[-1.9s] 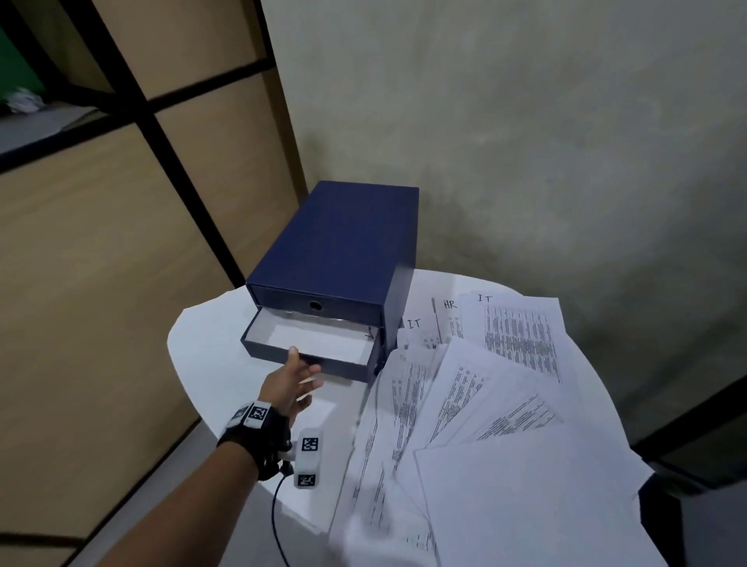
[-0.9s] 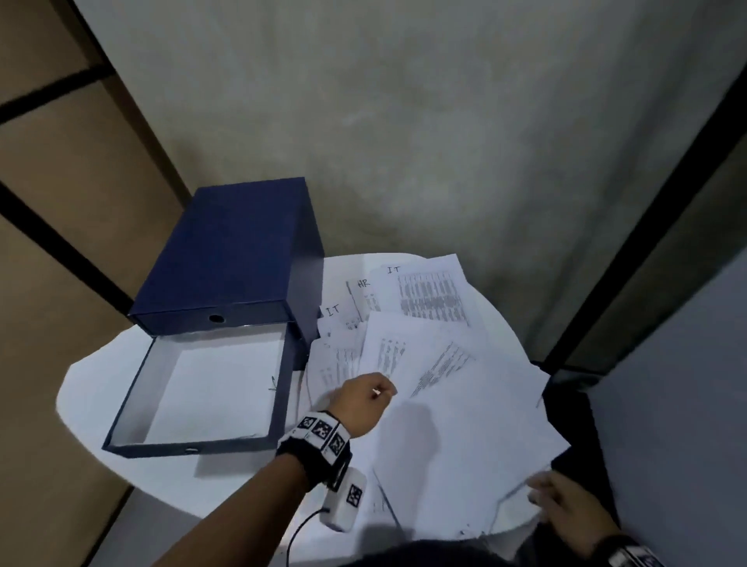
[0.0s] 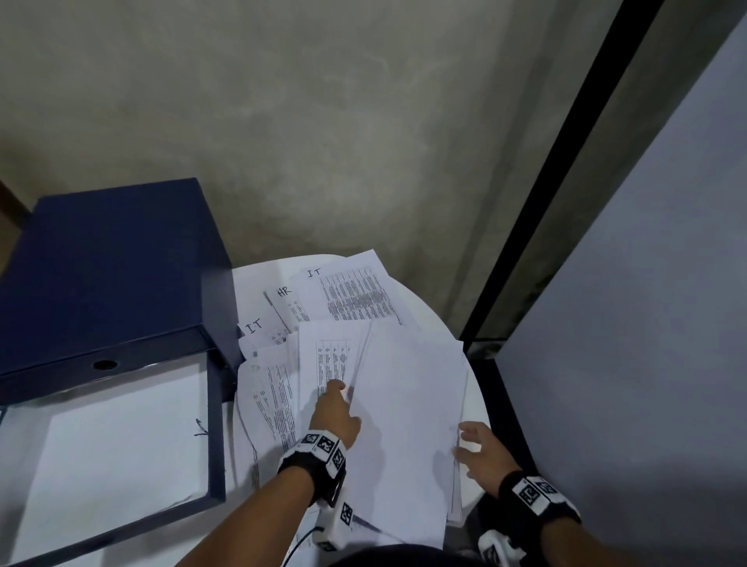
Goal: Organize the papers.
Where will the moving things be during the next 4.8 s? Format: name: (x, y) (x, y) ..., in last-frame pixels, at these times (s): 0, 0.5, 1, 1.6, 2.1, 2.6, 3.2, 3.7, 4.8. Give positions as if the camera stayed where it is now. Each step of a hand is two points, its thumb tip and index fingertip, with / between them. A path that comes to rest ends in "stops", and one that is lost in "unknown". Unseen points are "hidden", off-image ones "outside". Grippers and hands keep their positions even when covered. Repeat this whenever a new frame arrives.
stack of white printed papers: (399, 427) (413, 401) (413, 379) (426, 416) (436, 424) (415, 418) (405, 398) (378, 320) (386, 349)
left hand: (355, 418)/(343, 389) (372, 409)/(367, 396) (353, 392)/(353, 382) (346, 405)/(343, 398) (304, 410)/(308, 414) (326, 397)/(312, 400) (272, 318)/(268, 332) (290, 289)/(291, 285) (332, 359)/(331, 341)
right hand: (454, 451)/(455, 431) (449, 421)/(476, 400) (457, 398)/(454, 386) (474, 432)/(467, 418) (494, 444)/(490, 433) (468, 435)/(463, 421) (464, 422)/(456, 408) (441, 386)/(437, 377) (437, 367)/(437, 346)

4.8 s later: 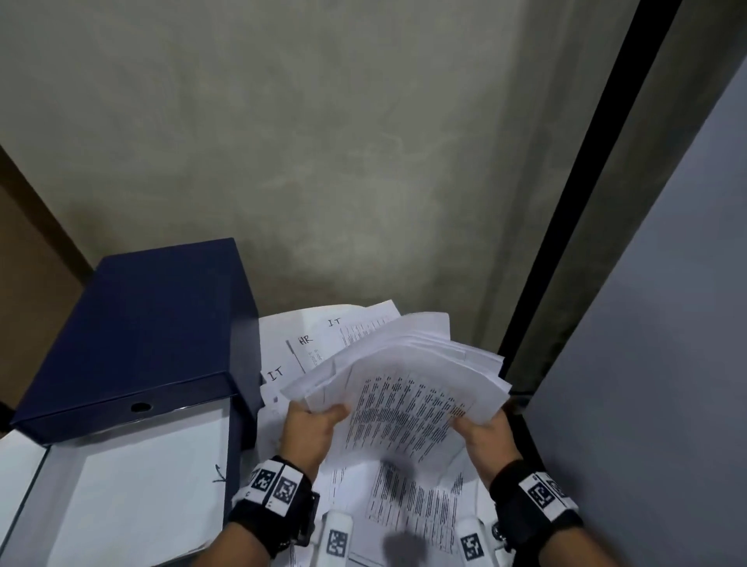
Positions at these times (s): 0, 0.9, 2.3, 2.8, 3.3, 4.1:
stack of white printed papers: (399, 397) (405, 399) (399, 486) (393, 480) (353, 415) (377, 442)
left hand: (347, 406)/(346, 388) (347, 397)/(345, 369) (295, 476)/(287, 466) (271, 411)/(275, 409) (245, 367)/(246, 356) (300, 427)/(302, 400)
right hand: (451, 418)/(450, 396) (458, 420)/(448, 389) (455, 491)/(453, 483) (452, 490)/(454, 482) (449, 448)/(446, 443) (451, 440)/(439, 413)

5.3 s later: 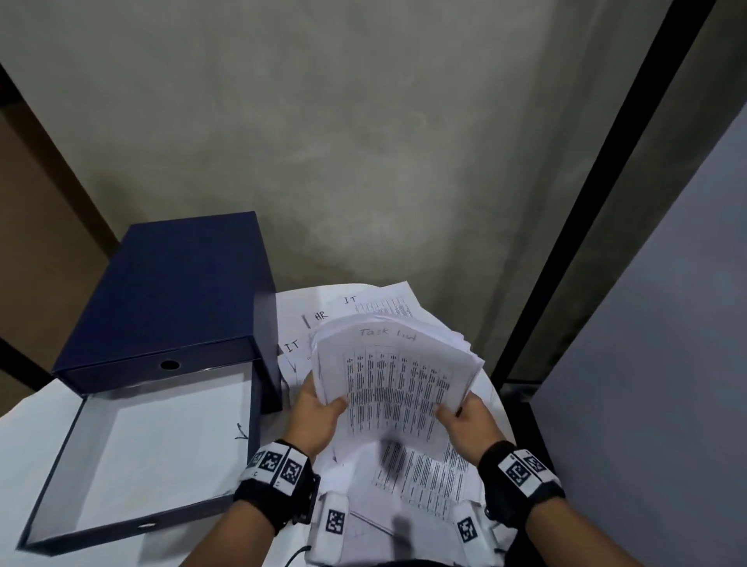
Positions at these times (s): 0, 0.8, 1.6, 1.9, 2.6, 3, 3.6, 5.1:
stack of white printed papers: (392, 389) (441, 449) (422, 464) (415, 455) (398, 412) (396, 413) (395, 396) (401, 405)
left hand: (346, 396)/(338, 376) (346, 436)/(339, 423) (307, 413)/(306, 409) (273, 350)/(266, 348) (337, 399)/(313, 350) (334, 388)/(327, 383) (338, 378)/(340, 365) (358, 414)/(353, 405)
right hand: (434, 404)/(427, 389) (476, 439)/(474, 423) (468, 475)/(468, 449) (465, 470)/(470, 440) (457, 411)/(454, 384) (450, 406)/(450, 378) (447, 401)/(447, 373) (446, 422)/(441, 402)

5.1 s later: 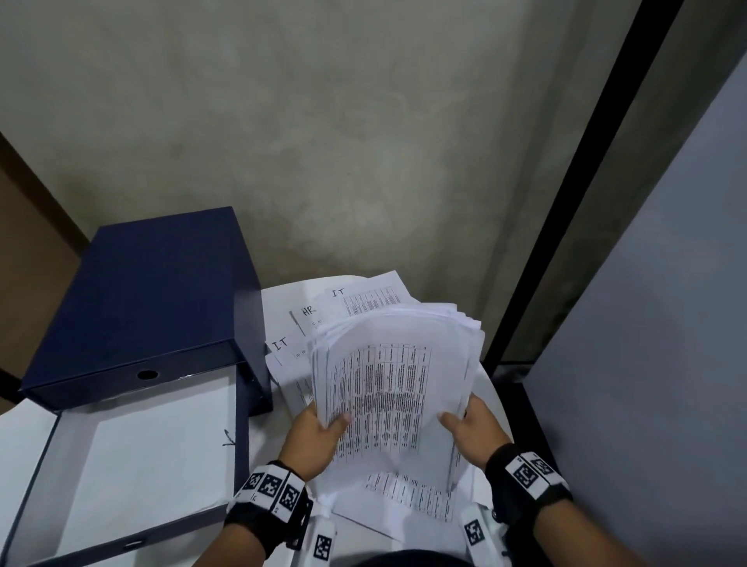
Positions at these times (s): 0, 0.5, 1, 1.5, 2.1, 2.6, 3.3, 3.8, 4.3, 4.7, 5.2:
stack of white printed papers: (392, 400) (314, 385) (301, 395) (292, 381) (367, 369) (294, 378) (288, 382) (282, 367) (277, 354) (376, 370) (387, 378)
left hand: (349, 413)/(343, 403) (272, 386)/(274, 396) (264, 395)/(263, 399) (255, 383)/(254, 390) (314, 349)/(314, 368) (259, 374)/(252, 382) (255, 397)/(241, 385) unknown
right hand: (439, 414)/(433, 394) (456, 432)/(465, 424) (457, 436)/(470, 442) (504, 378)/(498, 369) (429, 354)/(421, 337) (443, 432)/(467, 429) (424, 410)/(433, 409) unknown

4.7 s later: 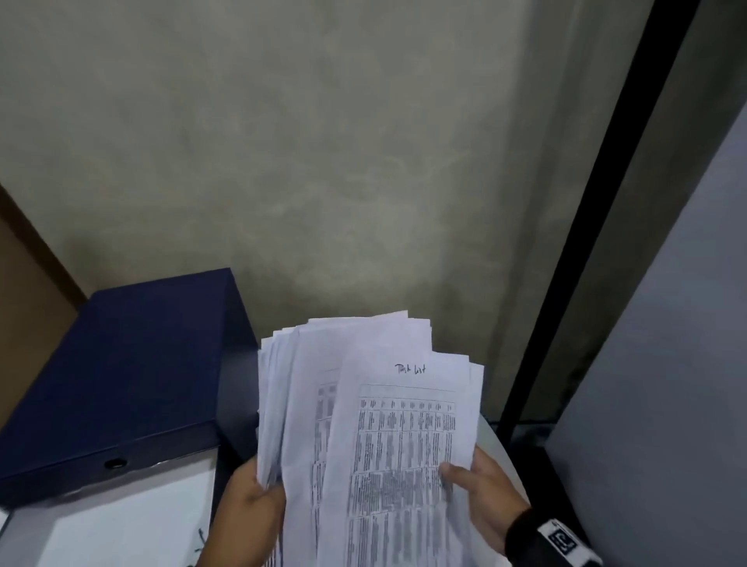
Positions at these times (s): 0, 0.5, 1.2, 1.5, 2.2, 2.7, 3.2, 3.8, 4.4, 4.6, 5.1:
stack of white printed papers: (373, 456) (385, 469) (384, 454) (434, 491) (473, 559) (440, 557) (435, 558) (440, 549) (438, 548) (430, 535) (449, 538)
left hand: (303, 463)/(310, 453) (327, 470)/(314, 435) (330, 479)/(319, 456) (344, 483)/(333, 456) (336, 525)/(328, 512) (293, 443)/(281, 456) (361, 565)/(354, 565) (433, 515)/(442, 504) (368, 458)/(383, 458) (334, 501)/(330, 503) (387, 547)/(388, 529)
right hand: (440, 469)/(433, 442) (447, 454)/(443, 424) (431, 473)/(429, 453) (480, 477)/(476, 456) (533, 566)/(534, 552) (490, 550)/(510, 531) outside/(498, 539) outside/(501, 542) (483, 546)/(496, 545) (490, 560)/(503, 548) (489, 554)/(496, 538)

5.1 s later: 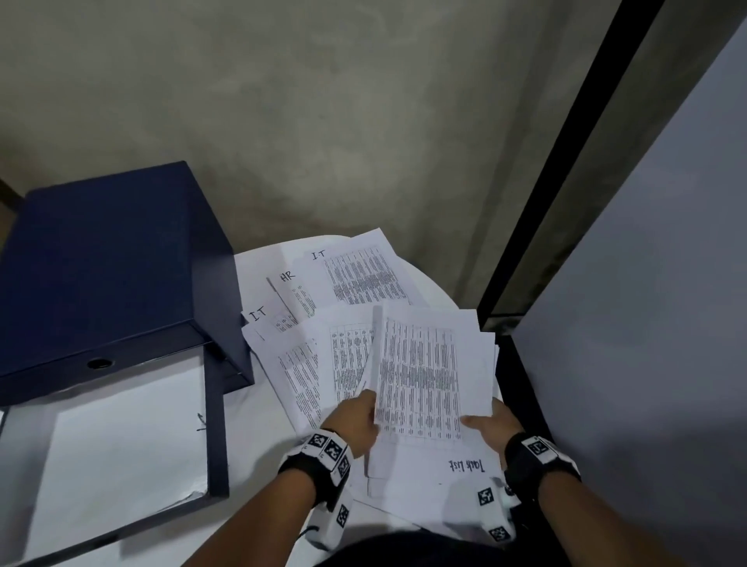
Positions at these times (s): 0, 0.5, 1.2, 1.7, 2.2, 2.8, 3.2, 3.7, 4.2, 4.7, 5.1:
stack of white printed papers: (426, 409) (422, 412) (424, 411) (417, 420) (432, 413) (430, 415) (429, 413) (426, 414) (425, 416) (422, 414) (418, 434)
printed sheets headed IT and HR: (353, 277) (353, 277) (353, 277) (353, 277) (353, 277) (365, 277) (335, 251) (438, 355) (420, 375) (418, 367) (420, 393)
printed sheets headed I.T: (268, 319) (268, 319) (268, 319) (268, 319) (268, 319) (268, 319) (268, 319) (268, 319) (309, 327) (321, 301) (380, 241)
left hand: (372, 418)/(373, 405) (323, 410)/(278, 395) (307, 359)/(302, 354) (304, 332)/(296, 326) (348, 384)/(347, 383) (354, 352)/(333, 356) (313, 322)/(292, 305) (358, 427)/(358, 396) (310, 366)/(272, 379) (296, 332)/(284, 328) (319, 266)/(311, 252)
right hand: (460, 418)/(466, 407) (464, 424)/(474, 408) (466, 424)/(473, 409) (461, 403)/(477, 399) (472, 423)/(476, 409) (468, 423)/(481, 411) (466, 423)/(480, 409) (496, 380)/(469, 400) (464, 421)/(466, 405) (463, 421)/(465, 405) (462, 412)/(467, 405)

